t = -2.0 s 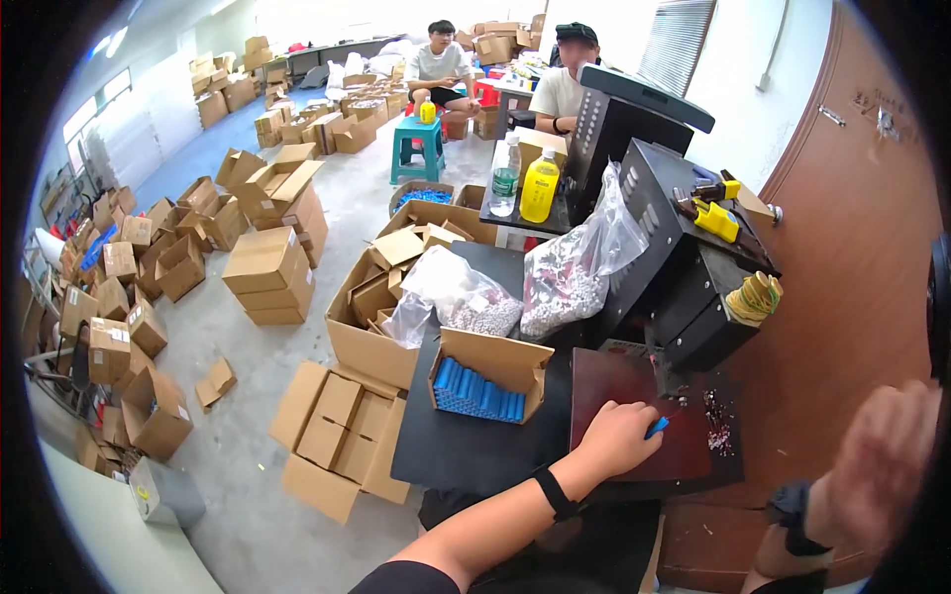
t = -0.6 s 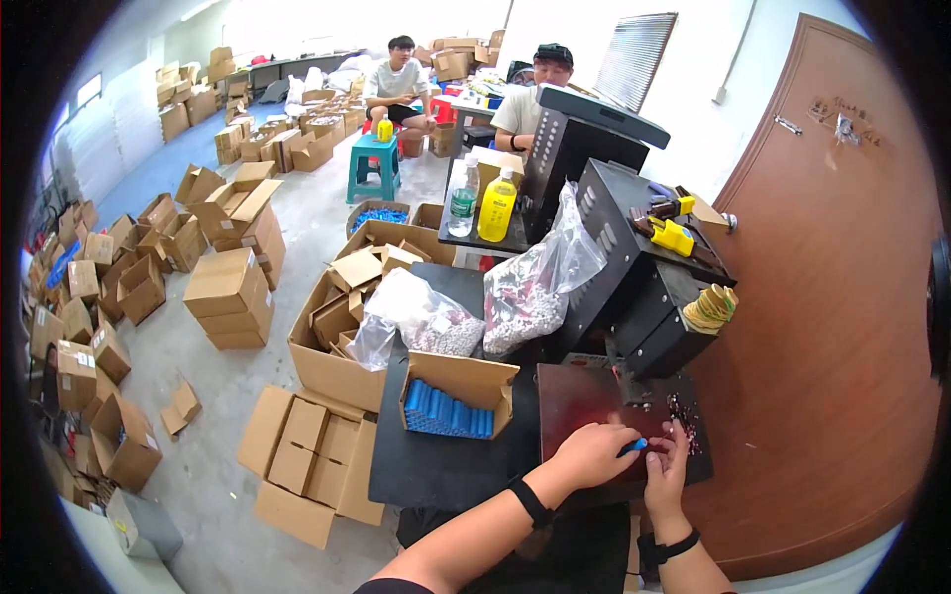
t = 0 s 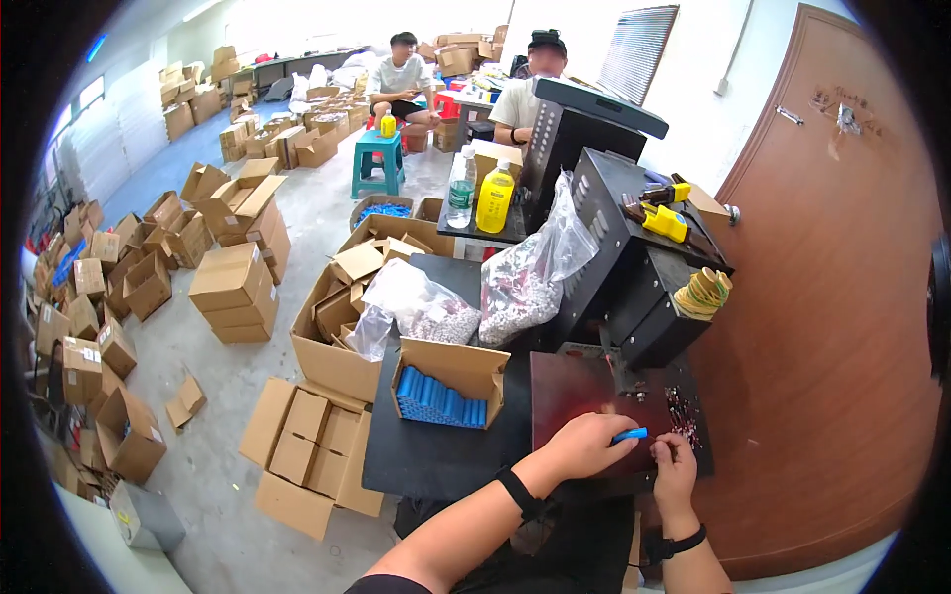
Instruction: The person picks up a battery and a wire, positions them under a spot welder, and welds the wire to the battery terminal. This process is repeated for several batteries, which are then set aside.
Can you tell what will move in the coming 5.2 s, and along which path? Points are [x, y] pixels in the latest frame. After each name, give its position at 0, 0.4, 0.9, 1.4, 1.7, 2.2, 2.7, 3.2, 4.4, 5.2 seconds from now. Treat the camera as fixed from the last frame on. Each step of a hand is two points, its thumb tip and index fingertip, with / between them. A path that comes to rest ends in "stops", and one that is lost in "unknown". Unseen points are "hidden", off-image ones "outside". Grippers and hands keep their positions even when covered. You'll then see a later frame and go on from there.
blue battery with wire lead: [632, 435] [623, 427] [617, 417] [612, 414] [610, 407] [611, 406] [617, 425] [621, 441] [722, 530] hidden
left hand: [636, 442]/[632, 430] [633, 434]/[624, 429] [626, 419]/[617, 416] [622, 416]/[610, 413] [621, 411]/[607, 408] [622, 409]/[609, 404] [626, 429]/[614, 422] [630, 447]/[613, 445] [606, 420]/[598, 411] [594, 433]/[584, 430]
right hand: [659, 442]/[657, 442] [647, 424]/[644, 424] [638, 425]/[635, 427] [634, 423]/[629, 426] [634, 416]/[627, 421] [636, 411]/[627, 422] [641, 428]/[633, 441] [644, 442]/[640, 452] [746, 525]/[736, 532] [679, 431]/[682, 426]

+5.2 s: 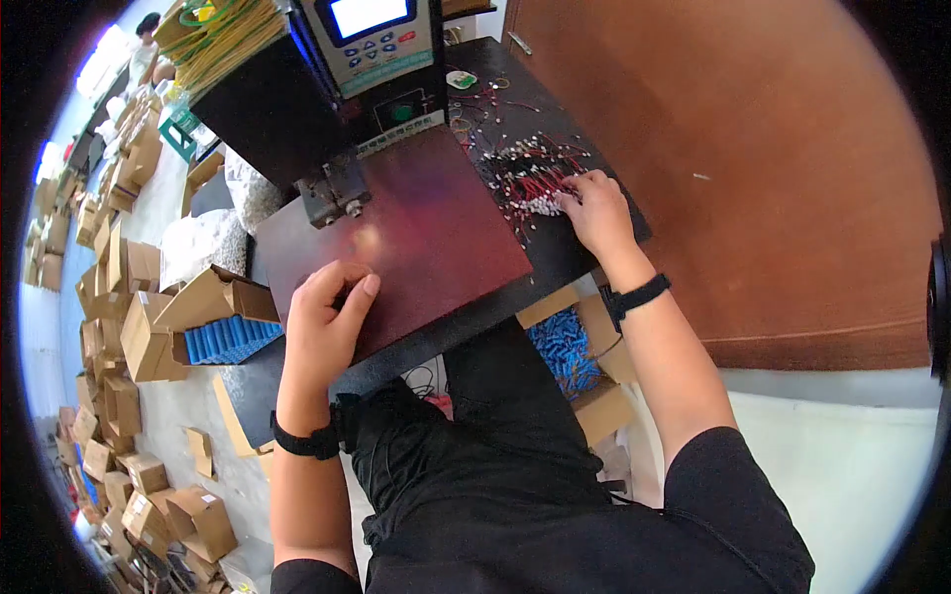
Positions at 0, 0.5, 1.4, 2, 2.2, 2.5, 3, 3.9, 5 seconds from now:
blue cylindrical battery: hidden hidden hidden hidden hidden hidden [230, 340] [367, 240] [368, 225]
red and black wire lead: hidden [563, 155] [503, 196] [475, 205] [471, 207] [465, 210] [465, 206] [477, 201] [455, 188]
left hand: [371, 283]/[364, 282] [380, 291]/[370, 288] [231, 382]/[228, 375] [227, 376]/[219, 346] [216, 368]/[215, 344] [216, 359]/[213, 342] [239, 340]/[225, 321] [368, 262]/[358, 234] [374, 243]/[364, 223]
right hand: [567, 195]/[572, 186] [585, 152]/[587, 147] [536, 185]/[524, 179] [505, 198]/[498, 193] [502, 200]/[493, 196] [497, 202]/[488, 197] [496, 196]/[489, 194] [511, 194]/[506, 180] [488, 182]/[486, 173]

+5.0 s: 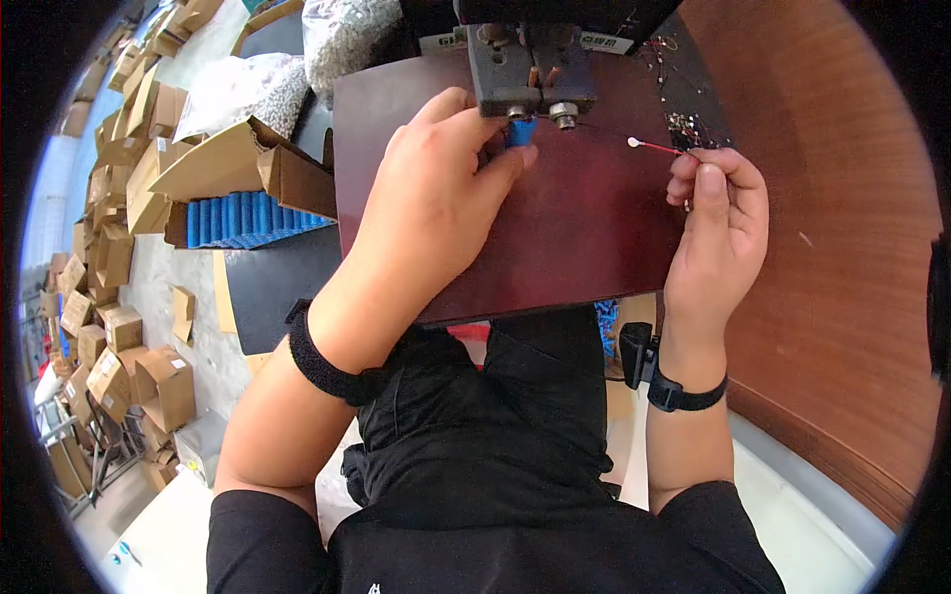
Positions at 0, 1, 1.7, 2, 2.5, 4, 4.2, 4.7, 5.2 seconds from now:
blue cylindrical battery: [519, 132] [534, 170] [515, 168] [487, 153] [466, 150] [512, 124] [498, 133] [509, 122] [512, 125]
red and black wire lead: [660, 147] [628, 154] [634, 151] [623, 171] [589, 171] [625, 184] stops
left hand: [520, 159]/[511, 126] [515, 176]/[509, 150] [532, 193]/[498, 164] [485, 168]/[468, 136] [468, 171]/[460, 133] [511, 151]/[487, 130] [496, 148]/[478, 127] [509, 145]/[484, 123] [526, 142]/[515, 113]
right hand: [710, 169]/[701, 153] [679, 161]/[670, 148] [684, 162]/[673, 150] [673, 173]/[667, 165] [623, 176]/[626, 170] [641, 201]/[649, 193] [644, 199]/[650, 192] [645, 194]/[652, 188] [637, 201]/[651, 193]

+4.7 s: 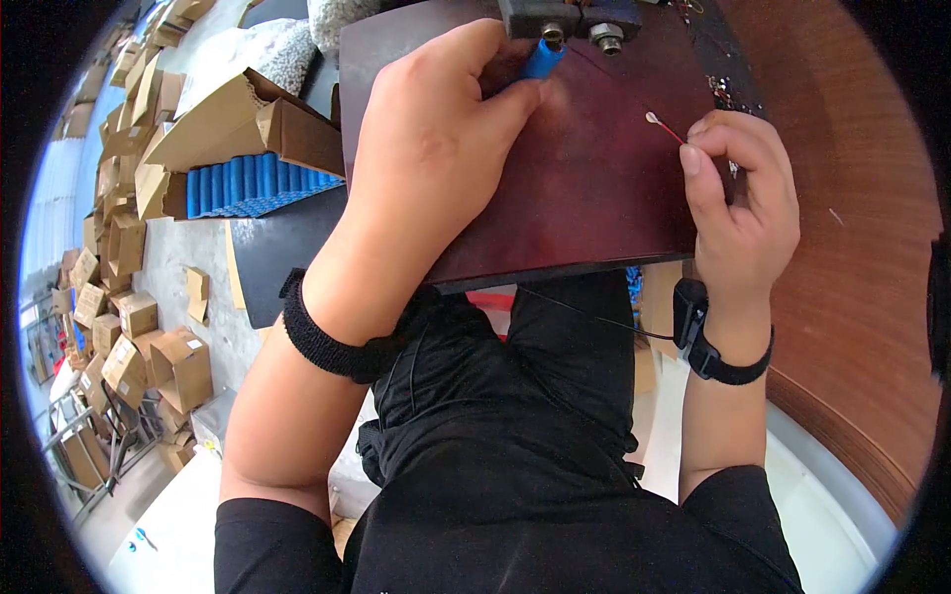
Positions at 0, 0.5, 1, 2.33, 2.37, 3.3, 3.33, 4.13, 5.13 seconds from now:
blue cylindrical battery: [541, 61] [545, 63] [545, 62] [549, 60] [549, 60] [542, 133] [549, 137] [557, 67] [723, 228]
red and black wire lead: [670, 131] [671, 134] [666, 132] [669, 140] [669, 141] [631, 130] [628, 122] [610, 66] hidden
left hand: [542, 85]/[512, 63] [561, 81]/[547, 52] [557, 80]/[519, 73] [565, 83]/[551, 57] [564, 83]/[551, 56] [554, 169]/[555, 114] [551, 165]/[554, 113] [555, 90]/[540, 75] [378, 168]/[363, 155]
right hand: [691, 147]/[699, 140] [683, 153]/[698, 145] [687, 149]/[694, 142] [679, 161]/[696, 154] [681, 161]/[697, 154] [669, 140]/[694, 63] [666, 131]/[688, 55] [633, 70]/[664, 14] [767, 246]/[778, 220]

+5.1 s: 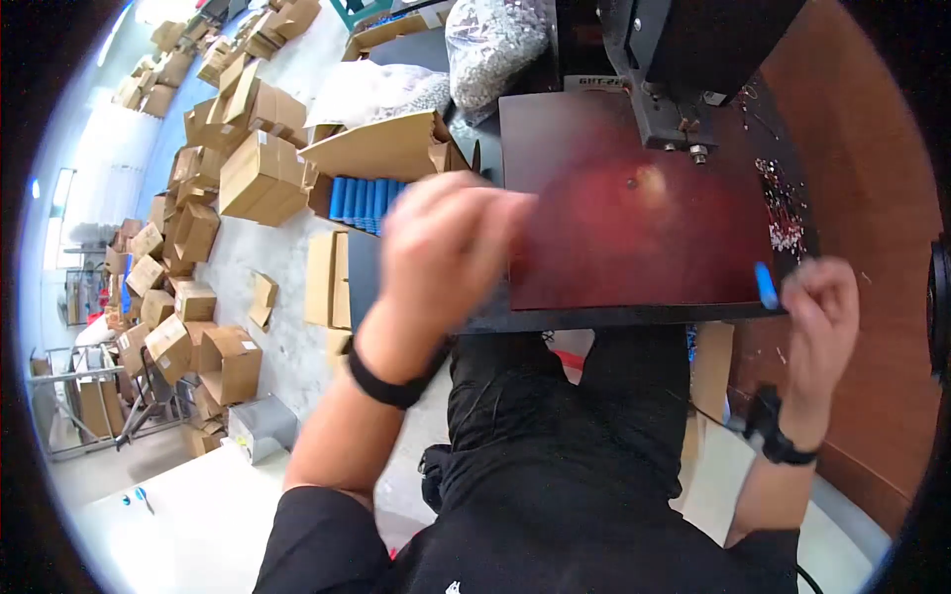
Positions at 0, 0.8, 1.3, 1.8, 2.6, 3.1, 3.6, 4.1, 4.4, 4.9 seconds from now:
blue cylindrical battery: hidden [511, 200] [630, 199] [652, 197] [652, 173] [650, 161] [651, 152] [651, 151] [653, 149] [645, 151]
red and black wire lead: hidden hidden hidden [846, 200] [760, 195] [751, 186] [744, 177] stops
left hand: [531, 214]/[519, 202] [501, 210]/[503, 181] [641, 218]/[632, 190] [648, 219]/[646, 185] [649, 196]/[643, 168] [652, 184]/[636, 162] [656, 174]/[638, 146] [656, 174]/[636, 148] [654, 174]/[637, 149] [643, 175]/[628, 152]
right hand: [797, 297]/[806, 276] [791, 281]/[795, 271] [778, 216]/[782, 217] [857, 228]/[859, 220] [775, 225]/[777, 215] [769, 215]/[768, 205] [763, 209]/[765, 197] stops

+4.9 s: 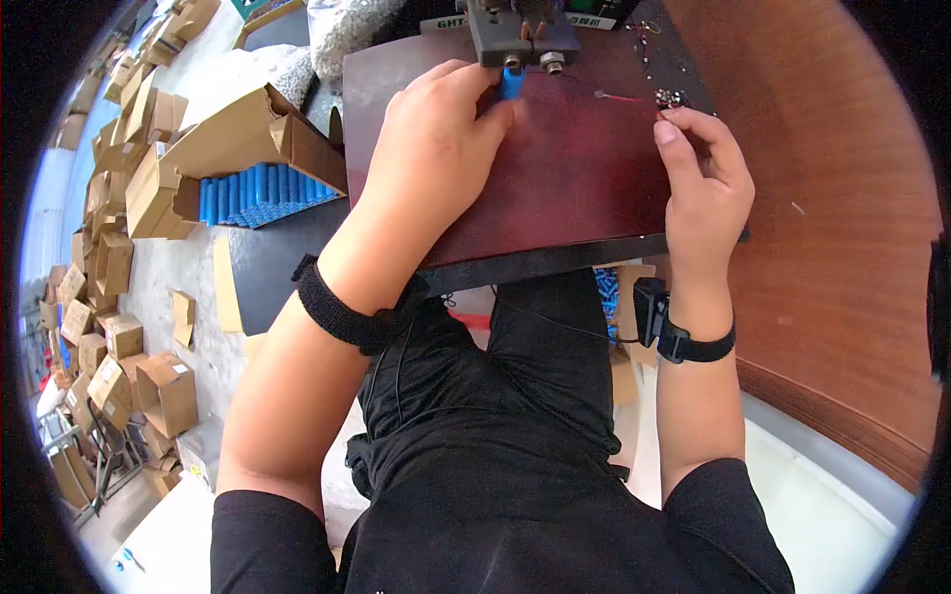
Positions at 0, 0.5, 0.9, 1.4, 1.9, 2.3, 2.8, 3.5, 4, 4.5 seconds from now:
blue cylindrical battery: [510, 85] [512, 86] [517, 82] [514, 82] [516, 80] [516, 85] [512, 109] [515, 82] [512, 78] [683, 226]
red and black wire lead: [632, 99] [657, 107] [653, 105] [651, 112] [651, 114] [643, 98] [576, 83] [584, 67] [575, 69] [727, 240]
left hand: [508, 110]/[491, 89] [512, 110]/[497, 82] [519, 103]/[507, 79] [524, 96]/[515, 78] [528, 94]/[517, 80] [516, 108]/[491, 85] [515, 132]/[515, 96] [513, 104]/[506, 83] [510, 102]/[500, 83] [373, 185]/[356, 165]
right hand: [660, 130]/[662, 119] [683, 134]/[683, 118] [680, 133]/[679, 114] [679, 138]/[679, 119] [679, 139]/[678, 119] [671, 128]/[672, 113] [614, 100]/[610, 92] [605, 77]/[598, 75] [591, 79]/[585, 78] [750, 241]/[752, 243]

